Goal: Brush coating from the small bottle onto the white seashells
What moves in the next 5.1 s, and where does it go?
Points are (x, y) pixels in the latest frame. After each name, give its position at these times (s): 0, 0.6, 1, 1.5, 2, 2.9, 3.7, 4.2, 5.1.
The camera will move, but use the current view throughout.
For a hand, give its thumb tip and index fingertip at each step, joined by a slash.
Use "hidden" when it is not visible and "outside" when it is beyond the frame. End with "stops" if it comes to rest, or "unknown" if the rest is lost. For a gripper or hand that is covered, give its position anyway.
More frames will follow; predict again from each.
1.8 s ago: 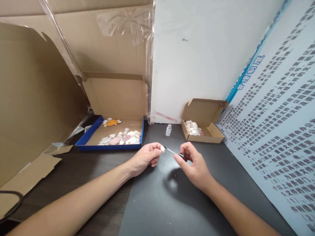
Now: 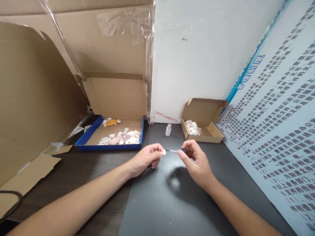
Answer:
left hand: (167, 153)/(162, 155) (166, 153)/(162, 155) (166, 153)/(162, 154) (166, 153)/(162, 155) (163, 157)/(161, 156) (161, 157)/(161, 156) (161, 157)/(161, 155) (163, 156)/(162, 155) (165, 156)/(162, 156)
right hand: (179, 152)/(183, 152) (178, 151)/(179, 154) (177, 152)/(178, 156) stops

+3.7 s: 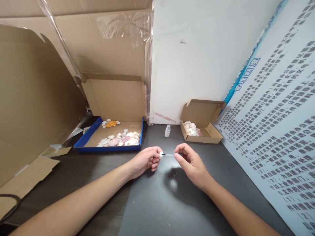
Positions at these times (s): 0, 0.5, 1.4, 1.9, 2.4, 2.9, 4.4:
left hand: (160, 158)/(160, 156) (162, 157)/(161, 156) (164, 157)/(161, 157) (163, 157)/(162, 157) (165, 157)/(161, 157) stops

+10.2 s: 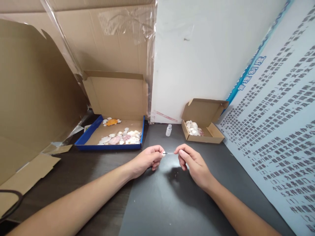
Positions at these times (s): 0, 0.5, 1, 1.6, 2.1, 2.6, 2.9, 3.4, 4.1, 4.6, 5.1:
right hand: (179, 150)/(175, 156) (180, 152)/(176, 157) (180, 151)/(177, 156) (179, 156)/(174, 159) (177, 155)/(174, 159) (178, 156)/(176, 159) (179, 157)/(176, 161) (178, 155)/(176, 159) (179, 158)/(176, 161) (179, 157)/(175, 161) (179, 154)/(177, 159)

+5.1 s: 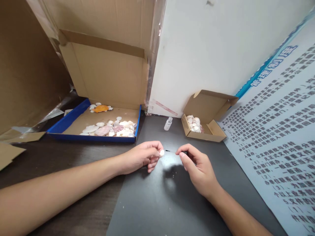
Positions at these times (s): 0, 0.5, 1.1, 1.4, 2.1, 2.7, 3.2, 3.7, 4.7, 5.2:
black bottle cap with brush: (178, 153) (176, 156) (179, 152) (179, 151) (175, 159) (175, 159) (175, 158) (177, 157) (176, 156) (175, 159)
right hand: (181, 154)/(178, 159) (180, 159)/(175, 161) (182, 155)/(178, 158) (180, 155)/(178, 158) (177, 164)/(172, 164) (177, 164)/(171, 160) (176, 165)/(173, 165) (177, 161)/(175, 164) (180, 159)/(176, 165) (178, 161)/(175, 168)

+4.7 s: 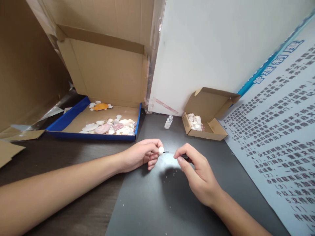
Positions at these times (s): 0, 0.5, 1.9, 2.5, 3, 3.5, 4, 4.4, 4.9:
black bottle cap with brush: (177, 155) (176, 158) (178, 151) (175, 156) (179, 152) (181, 149) (178, 158) (178, 153) (180, 150)
left hand: (162, 153)/(160, 152) (162, 152)/(159, 151) (163, 150)/(161, 151) (164, 151)/(160, 151) (168, 150)/(163, 152) stops

